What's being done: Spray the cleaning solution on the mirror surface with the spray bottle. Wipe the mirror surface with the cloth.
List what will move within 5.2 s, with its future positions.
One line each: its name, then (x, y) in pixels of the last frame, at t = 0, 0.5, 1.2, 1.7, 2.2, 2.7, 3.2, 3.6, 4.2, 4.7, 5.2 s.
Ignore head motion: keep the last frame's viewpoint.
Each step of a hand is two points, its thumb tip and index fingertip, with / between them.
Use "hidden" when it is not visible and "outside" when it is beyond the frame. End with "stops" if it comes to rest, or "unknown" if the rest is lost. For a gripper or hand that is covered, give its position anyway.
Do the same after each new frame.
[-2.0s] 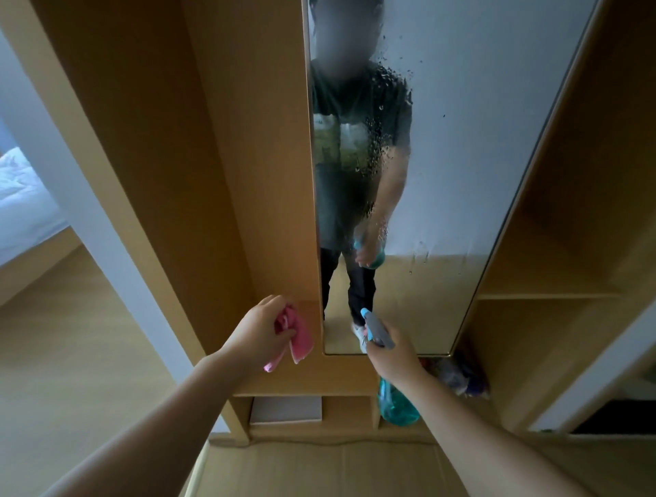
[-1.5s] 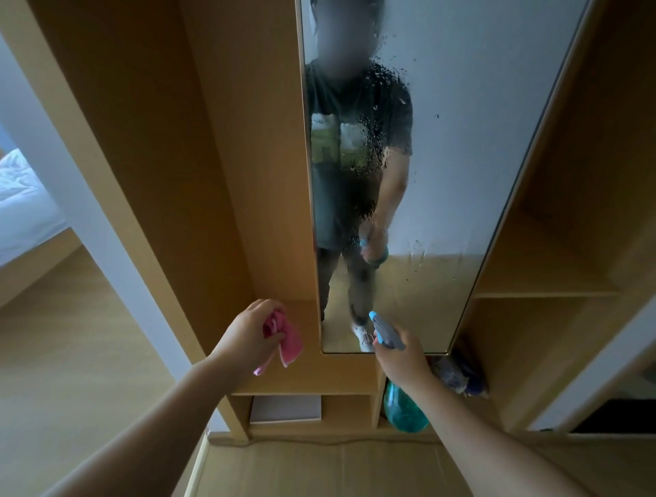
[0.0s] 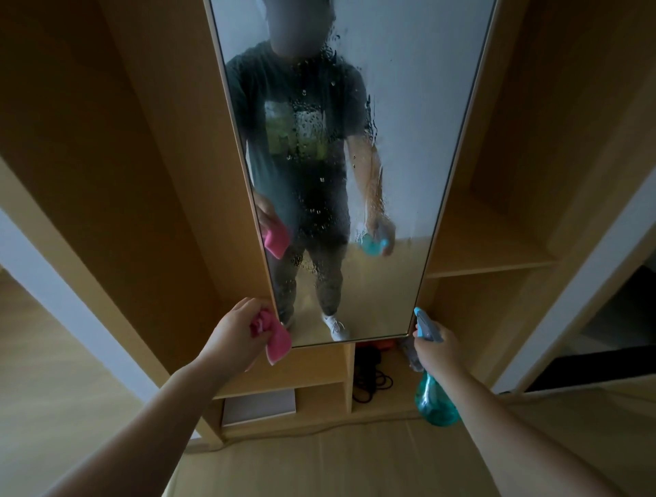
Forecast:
teal spray bottle: (434, 379) (423, 398) (393, 412) (366, 408) (354, 408) (407, 351) (481, 313) (514, 268) (537, 230) (511, 227) (502, 231)
pink cloth: (273, 334) (276, 352) (272, 374) (253, 381) (246, 380) (338, 331) (434, 283) (486, 245) (506, 226) (509, 228) (512, 228)
left hand: (269, 330)/(275, 312) (273, 351)/(279, 336) (267, 374)/(273, 357) (248, 380)/(253, 364) (240, 382)/(245, 364) (340, 326)/(344, 311) (450, 262)/(453, 254) (501, 215)/(501, 207) (506, 224)/(509, 208) (508, 228)/(507, 216) (510, 231)/(512, 215)
right hand: (419, 339)/(414, 329) (407, 362)/(403, 349) (371, 378)/(363, 363) (342, 378)/(332, 368) (328, 378)/(321, 377) (385, 322)/(382, 323) (451, 288)/(458, 271) (501, 265)/(512, 241) (539, 227)/(538, 212) (513, 224)/(512, 215) (512, 229)/(511, 220)

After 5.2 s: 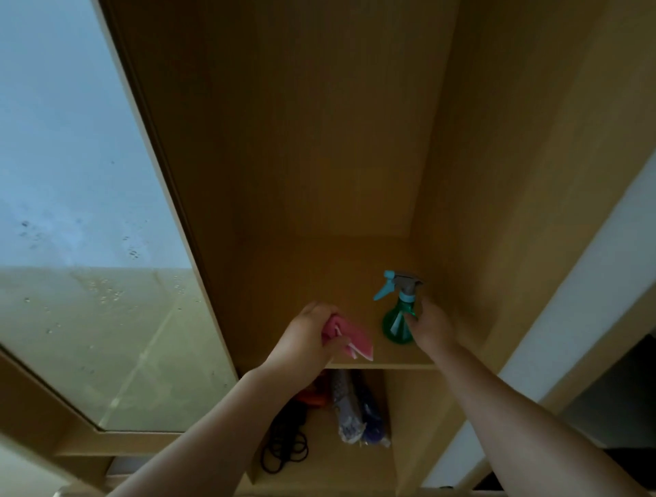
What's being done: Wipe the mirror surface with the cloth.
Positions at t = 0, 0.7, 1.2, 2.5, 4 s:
pink cloth: (347, 335) (361, 274) (245, 239) outside outside
left hand: (348, 337)/(348, 317) (392, 298)/(373, 221) (204, 189)/(212, 163) outside outside
right hand: (406, 313)/(411, 299) (387, 276)/(372, 268) (261, 235)/(254, 235) unknown

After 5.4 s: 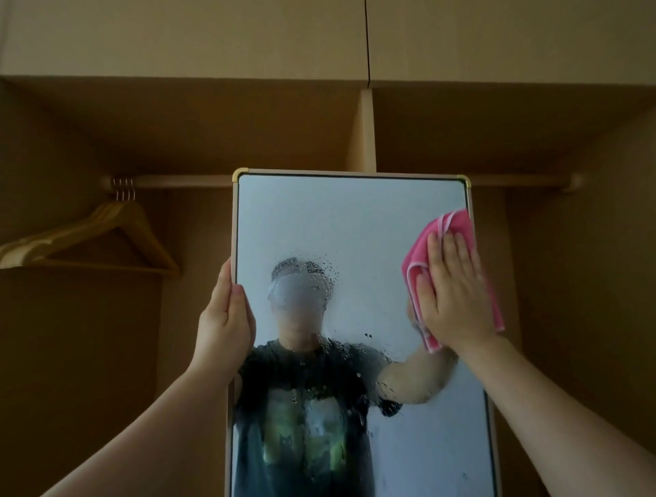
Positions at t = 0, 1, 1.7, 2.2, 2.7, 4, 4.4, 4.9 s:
pink cloth: (449, 279) (433, 249) (418, 248) (396, 333) (389, 289) (361, 305) (352, 341) (340, 272)
right hand: (419, 268)/(434, 230) (404, 238)/(412, 203) (388, 242)/(397, 206) (363, 338)/(366, 293) (355, 290)/(354, 248) (326, 307)/(333, 264) (317, 347)/(317, 300) (304, 272)/(304, 233)

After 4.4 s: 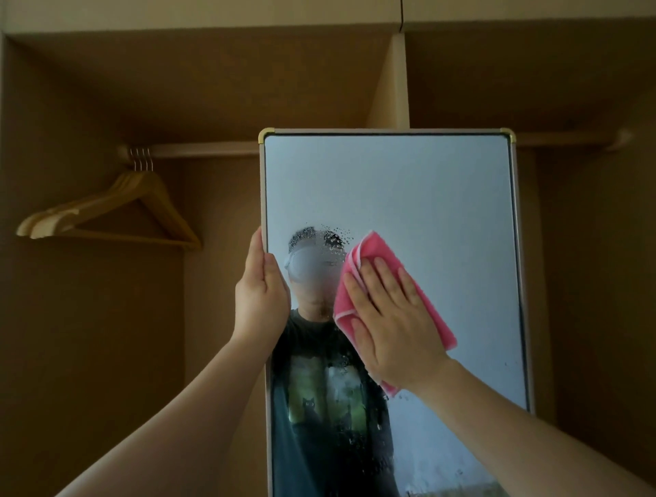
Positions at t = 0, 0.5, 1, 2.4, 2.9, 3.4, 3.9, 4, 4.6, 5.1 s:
pink cloth: (387, 307) (374, 238) (364, 183) (341, 295) (314, 182) (312, 201) (312, 296) stops
left hand: (266, 255)/(266, 224) (268, 254)/(265, 224) (269, 254)/(264, 224) (262, 294)/(276, 322) (264, 324)/(277, 299) (264, 330)/(280, 300) (262, 342)/(282, 313) (262, 347)/(281, 317) (265, 414)/(283, 396) (268, 430)/(285, 424)
right hand: (352, 313)/(350, 266) (336, 237)/(334, 197) (326, 177)/(328, 138) (299, 301)/(294, 255) (273, 179)/(273, 140) (269, 206)/(274, 167) (268, 306)/(274, 258) stops

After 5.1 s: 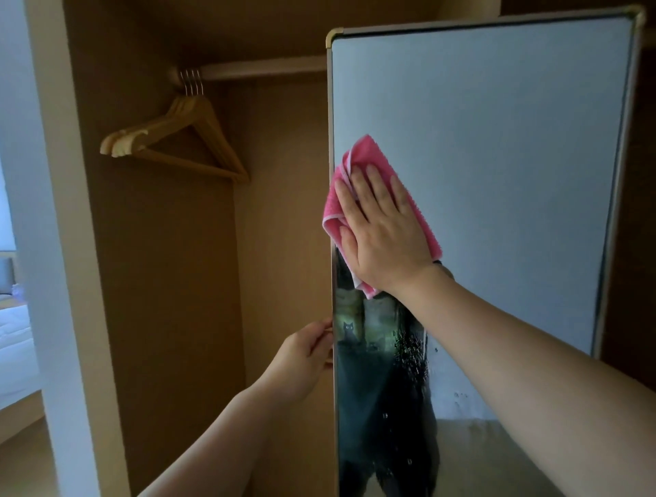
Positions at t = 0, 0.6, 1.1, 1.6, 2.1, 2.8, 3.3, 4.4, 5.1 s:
pink cloth: (377, 215) (372, 283) (373, 339) (378, 355) (412, 305) (446, 338) (459, 364) (512, 281) (531, 376)
left hand: (332, 334)/(348, 329) (323, 354)/(347, 330) (321, 365)/(349, 334) (324, 328)/(345, 339) (331, 326)/(346, 338) (329, 325)/(336, 342) (329, 323)/(337, 338) (329, 325)/(338, 342) (331, 325)/(343, 343)
right hand: (337, 221)/(341, 174) (337, 288)/(347, 244) (334, 357)/(344, 310) (341, 367)/(343, 320) (378, 308)/(380, 264) (417, 346)/(422, 304) (429, 372)/(427, 330) (489, 282)/(504, 241) (506, 376)/(524, 340)

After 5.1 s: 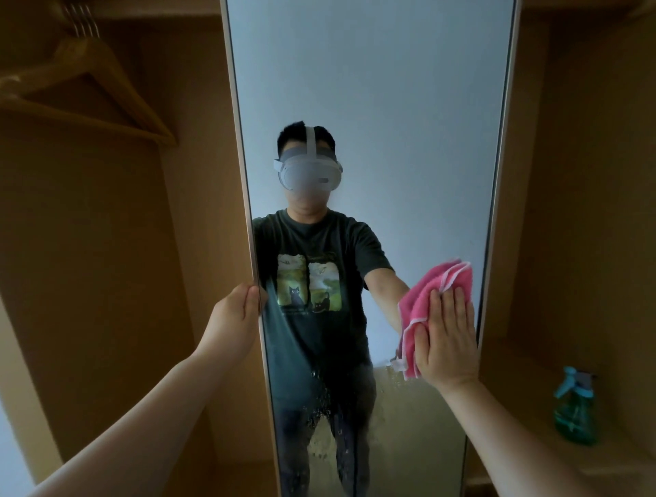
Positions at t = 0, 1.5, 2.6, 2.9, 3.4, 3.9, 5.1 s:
pink cloth: (437, 316) (456, 280) (453, 329) (453, 328) (453, 332) (450, 330) (440, 422)
left hand: (254, 285)/(267, 301) (253, 287)/(266, 304) (261, 350)/(285, 345) (262, 351)/(284, 358) (261, 357)/(279, 369) (267, 406)/(284, 423) (264, 411)/(281, 423)
right hand: (417, 317)/(433, 285) (438, 280)/(462, 248) (430, 332)/(455, 300) (431, 331)/(457, 301) (431, 329)/(458, 298) (433, 334)/(456, 298) (427, 424)/(440, 390)

